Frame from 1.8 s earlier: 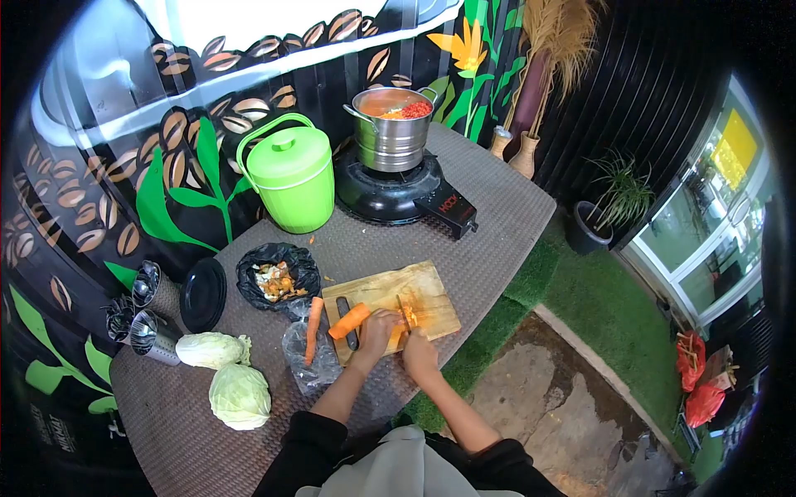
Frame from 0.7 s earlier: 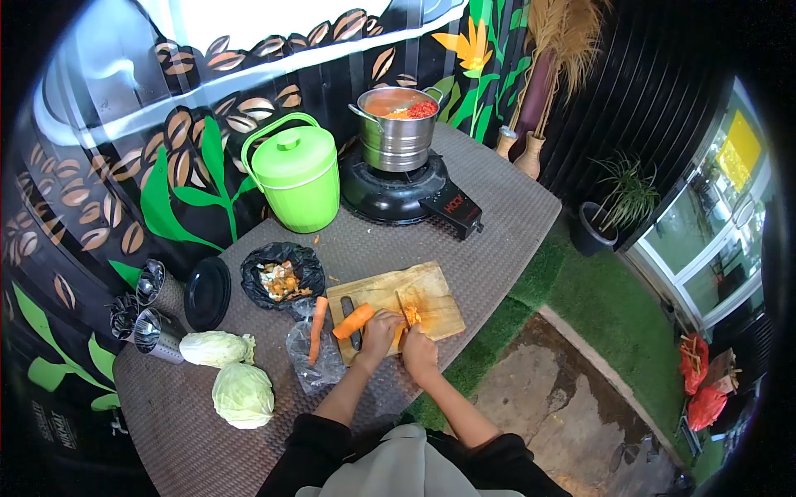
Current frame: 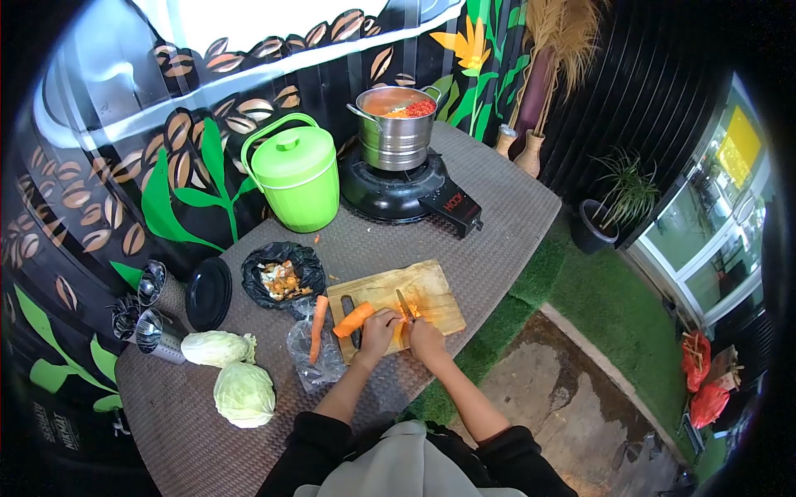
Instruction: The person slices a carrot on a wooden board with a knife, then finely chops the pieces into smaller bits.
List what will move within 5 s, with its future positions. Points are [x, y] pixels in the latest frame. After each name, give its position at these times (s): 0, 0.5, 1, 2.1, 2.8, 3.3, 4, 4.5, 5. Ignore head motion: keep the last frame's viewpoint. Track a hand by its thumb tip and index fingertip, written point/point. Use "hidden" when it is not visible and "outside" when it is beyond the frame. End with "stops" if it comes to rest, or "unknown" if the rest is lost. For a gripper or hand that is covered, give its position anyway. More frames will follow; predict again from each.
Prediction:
kitchen knife: [405, 307] [404, 306] [406, 307] [421, 314] [418, 310] [419, 313] [413, 311] [412, 312] [412, 304]
left hand: [398, 319]/[399, 316] [398, 321]/[400, 318] [402, 323]/[402, 318] [415, 318]/[413, 314] [415, 320]/[413, 315] [410, 325]/[409, 316] [409, 324]/[407, 318] [403, 324]/[403, 319] [396, 320]/[402, 310]
right hand: [411, 326]/[419, 330] [409, 324]/[419, 330] [413, 323]/[423, 327] [427, 332]/[438, 336] [421, 327]/[430, 331] [421, 330]/[431, 335] [417, 329]/[426, 333] [415, 329]/[425, 332] [416, 317]/[424, 325]

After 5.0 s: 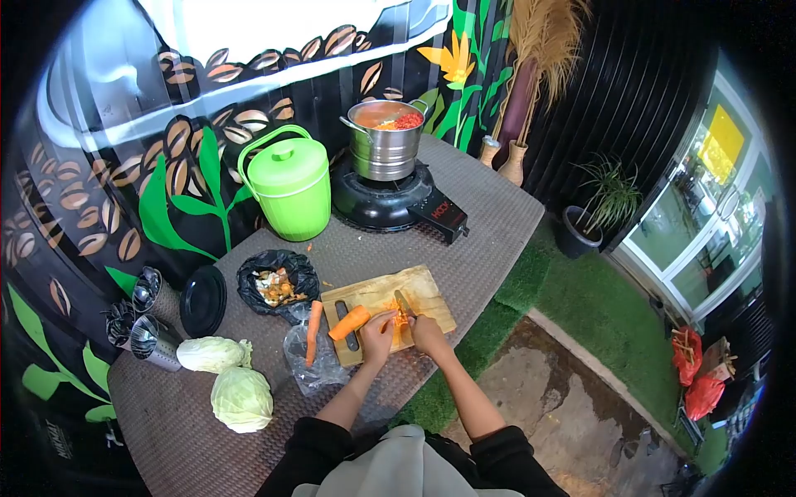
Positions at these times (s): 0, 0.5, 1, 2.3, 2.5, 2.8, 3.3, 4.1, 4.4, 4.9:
kitchen knife: [404, 306] [404, 311] [397, 317] [405, 316] [399, 324] [401, 319] [392, 321] [403, 317] [418, 306] [415, 308]
thick peeled carrot: [350, 323] [350, 323] [350, 323] [350, 323] [350, 323] [350, 323] [346, 323] [366, 318] [387, 319] [392, 319]
left hand: [389, 321]/[395, 312] [392, 322]/[391, 302] [388, 323]/[386, 309] [394, 321]/[393, 315] [390, 326]/[388, 323] [390, 328]/[389, 327] [384, 324]/[381, 321] [379, 323]/[369, 307] [398, 325]/[391, 306] [403, 325]/[394, 305]
right hand: [409, 318]/[416, 326] [407, 327]/[419, 330] [401, 335]/[411, 338] [411, 331]/[413, 343] [405, 340]/[412, 345] [407, 338]/[416, 340] [402, 336]/[413, 338] [409, 335]/[420, 339] [423, 323]/[431, 329] [420, 328]/[427, 330]

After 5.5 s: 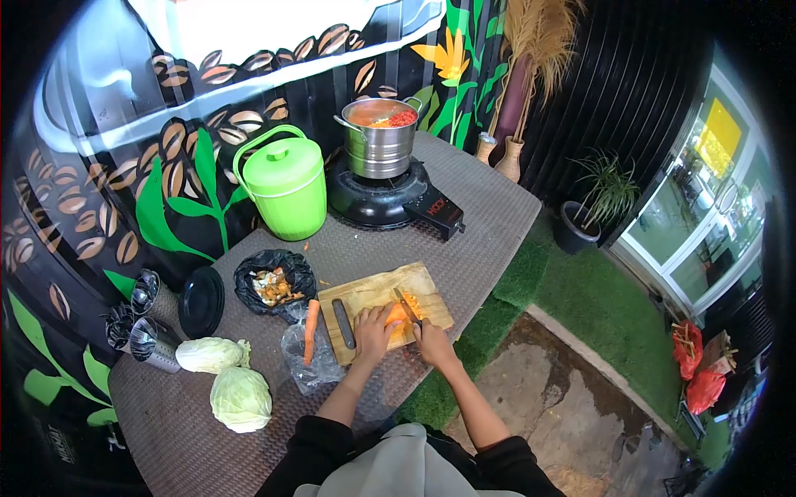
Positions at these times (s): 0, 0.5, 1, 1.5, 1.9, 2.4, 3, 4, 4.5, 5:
kitchen knife: [407, 307] [402, 307] [404, 298] [399, 304] [397, 303] [393, 299] [396, 304] [396, 312] [401, 328] [400, 321]
thick peeled carrot: [392, 318] [393, 319] [388, 315] [387, 317] [387, 316] [385, 315] [386, 316] [386, 314] [381, 316] [366, 314]
left hand: [398, 322]/[392, 302] [399, 323]/[392, 302] [393, 320]/[386, 301] [391, 322]/[388, 302] [391, 320]/[387, 302] [390, 320]/[387, 300] [391, 320]/[387, 301] [390, 320]/[386, 301] [390, 320]/[383, 302] [375, 319]/[368, 302]
right hand: [415, 325]/[425, 329] [408, 326]/[415, 329] [412, 316]/[421, 321] [405, 322]/[415, 329] [403, 322]/[412, 327] [400, 318]/[408, 320] [400, 323]/[409, 328] [398, 331]/[407, 335] [404, 341]/[413, 345] [405, 336]/[411, 345]

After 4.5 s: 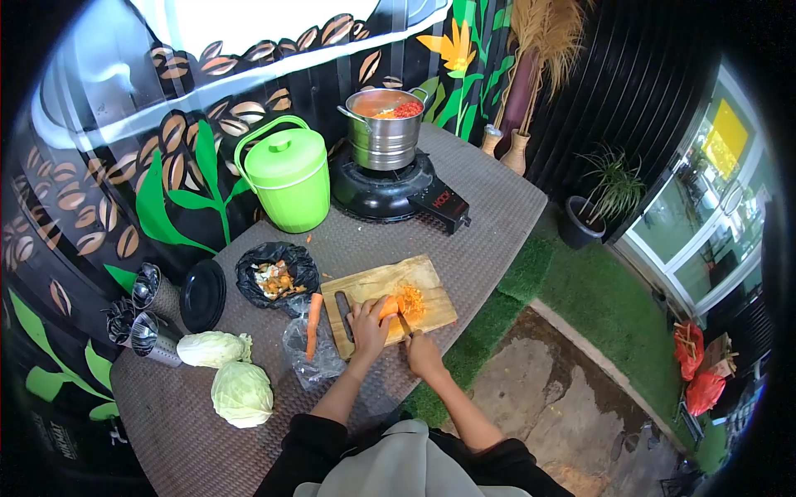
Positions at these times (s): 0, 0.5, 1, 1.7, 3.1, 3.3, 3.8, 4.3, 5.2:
kitchen knife: [404, 323] [403, 316] [418, 303] [421, 310] [410, 314] [409, 313] [408, 312] [406, 311] [404, 303]
thick peeled carrot: [384, 311] [369, 308] [359, 308] [356, 315] stops
left hand: [394, 315]/[387, 296] [379, 314]/[371, 296] [368, 315]/[358, 297] [394, 295]/[392, 288] [404, 314]/[398, 309] stops
right hand: [407, 337]/[417, 341] [408, 331]/[414, 341] [423, 322]/[433, 324] [432, 329]/[435, 332] [418, 332]/[428, 334] [417, 331]/[427, 334] [413, 332]/[424, 333] [410, 328]/[419, 331] [410, 321]/[420, 325]

